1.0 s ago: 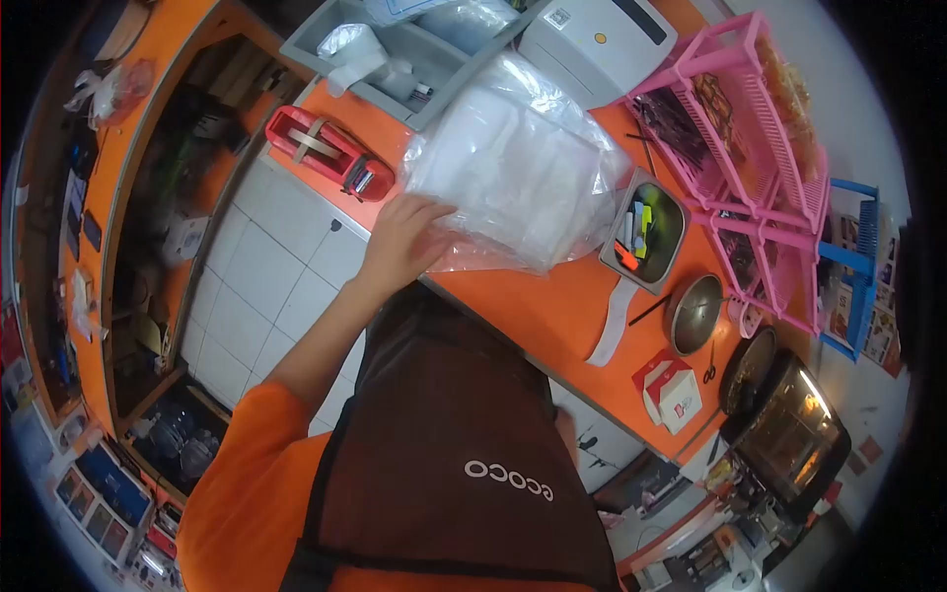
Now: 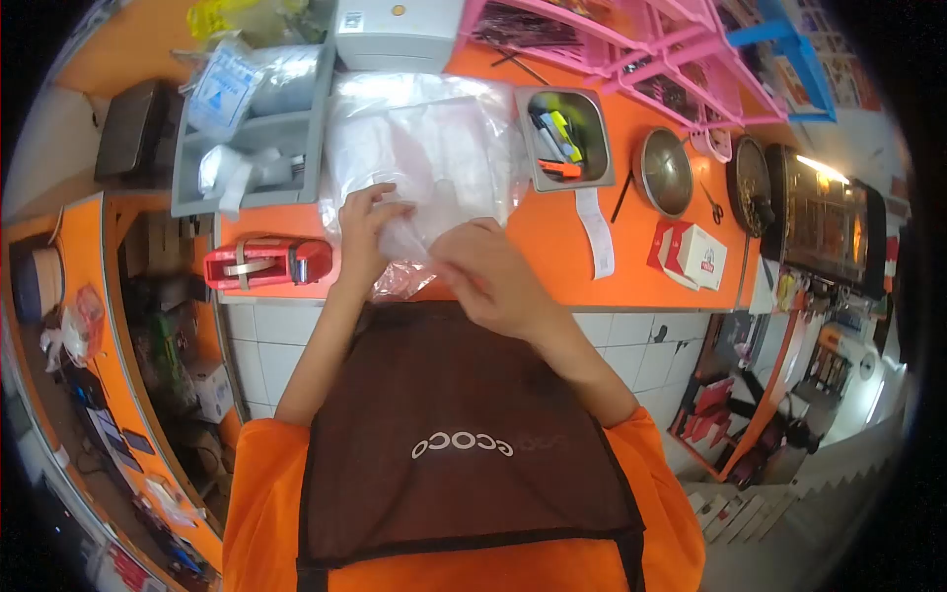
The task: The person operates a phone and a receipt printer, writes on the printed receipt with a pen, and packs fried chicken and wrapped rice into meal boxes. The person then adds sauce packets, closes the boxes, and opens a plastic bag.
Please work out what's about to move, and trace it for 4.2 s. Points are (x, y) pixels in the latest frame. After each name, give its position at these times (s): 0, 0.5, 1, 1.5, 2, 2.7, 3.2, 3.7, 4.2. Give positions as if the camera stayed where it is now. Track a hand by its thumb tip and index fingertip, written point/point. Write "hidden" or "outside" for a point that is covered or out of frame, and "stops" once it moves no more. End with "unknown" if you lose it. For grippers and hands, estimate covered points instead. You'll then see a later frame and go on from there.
clear plastic bag: (414, 240) (543, 350) (551, 331) (557, 379) (580, 389) (573, 393) (556, 375) (562, 375) (539, 374)
left hand: (392, 234)/(409, 209) (449, 328)/(457, 317) (437, 340)/(476, 305) (475, 401)/(480, 402) (501, 416)/(510, 427) (520, 416)/(522, 392) (509, 418)/(515, 385) (510, 400)/(511, 377) (500, 394)/(469, 372)
right hand: (441, 265)/(440, 255) (667, 334)/(658, 265) (640, 320)/(617, 334) (619, 330)/(600, 336) (656, 356)/(628, 357) (635, 338)/(606, 337) (618, 323)/(591, 322) (638, 333)/(607, 336) (593, 335)/(600, 318)

